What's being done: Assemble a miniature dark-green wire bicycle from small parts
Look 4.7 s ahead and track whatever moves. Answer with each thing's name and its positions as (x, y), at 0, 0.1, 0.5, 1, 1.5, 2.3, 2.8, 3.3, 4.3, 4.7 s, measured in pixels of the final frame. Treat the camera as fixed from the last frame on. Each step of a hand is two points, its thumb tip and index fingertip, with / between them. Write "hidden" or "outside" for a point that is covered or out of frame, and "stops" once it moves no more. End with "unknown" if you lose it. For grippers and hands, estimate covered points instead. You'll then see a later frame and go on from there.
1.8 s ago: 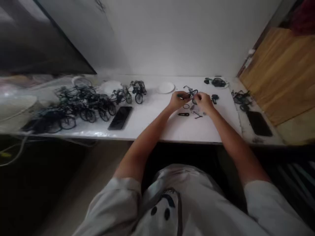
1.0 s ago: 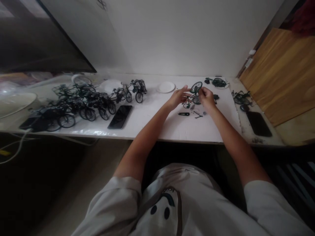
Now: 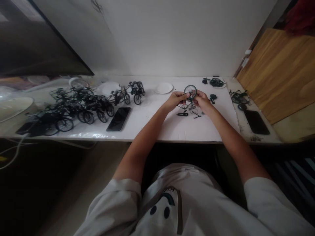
right hand: (188, 94)/(191, 94) (188, 93)/(192, 96) (191, 92)/(196, 97) (189, 94)/(192, 97) (190, 94)/(194, 99) (192, 93)/(195, 98) (190, 98)/(194, 99) (193, 93)/(195, 98) (193, 94)/(195, 99) (192, 99)/(196, 99)

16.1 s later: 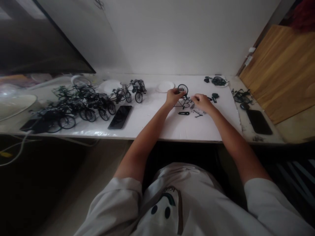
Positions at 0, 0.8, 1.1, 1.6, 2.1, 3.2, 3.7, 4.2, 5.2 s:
partly assembled dark-green miniature bicycle with one wheel: (184, 96) (182, 92) (182, 91) (182, 91) (181, 91) (180, 90) (180, 89) (182, 90) (186, 94)
right hand: (191, 97)/(194, 102) (191, 99)/(191, 100) (192, 100)/(191, 101) (189, 108)/(191, 107) (190, 100)/(189, 100) (182, 108)/(183, 107) (185, 102)/(186, 103) (190, 96)/(191, 97) (190, 101)/(187, 100)

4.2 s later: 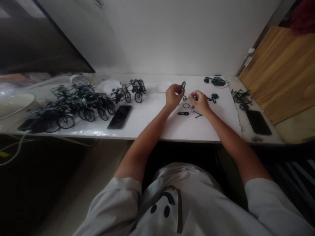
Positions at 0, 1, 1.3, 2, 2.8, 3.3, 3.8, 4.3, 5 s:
partly assembled dark-green miniature bicycle with one wheel: (182, 90) (186, 94) (185, 95) (186, 90) (189, 91) stops
left hand: (183, 91)/(182, 89) (186, 93)/(188, 90) (186, 92)/(186, 90) (188, 88)/(184, 89) (190, 90)/(185, 90) stops

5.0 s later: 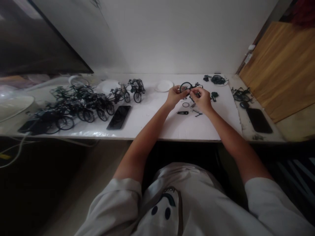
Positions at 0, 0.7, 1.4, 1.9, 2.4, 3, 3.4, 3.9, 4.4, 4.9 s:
right hand: (189, 92)/(191, 92) (189, 94)/(190, 93) (190, 94)/(189, 94) (188, 94)/(189, 93) (189, 95)/(189, 94) (189, 95)/(189, 94) (189, 95)/(189, 95) (187, 96)/(188, 96) stops

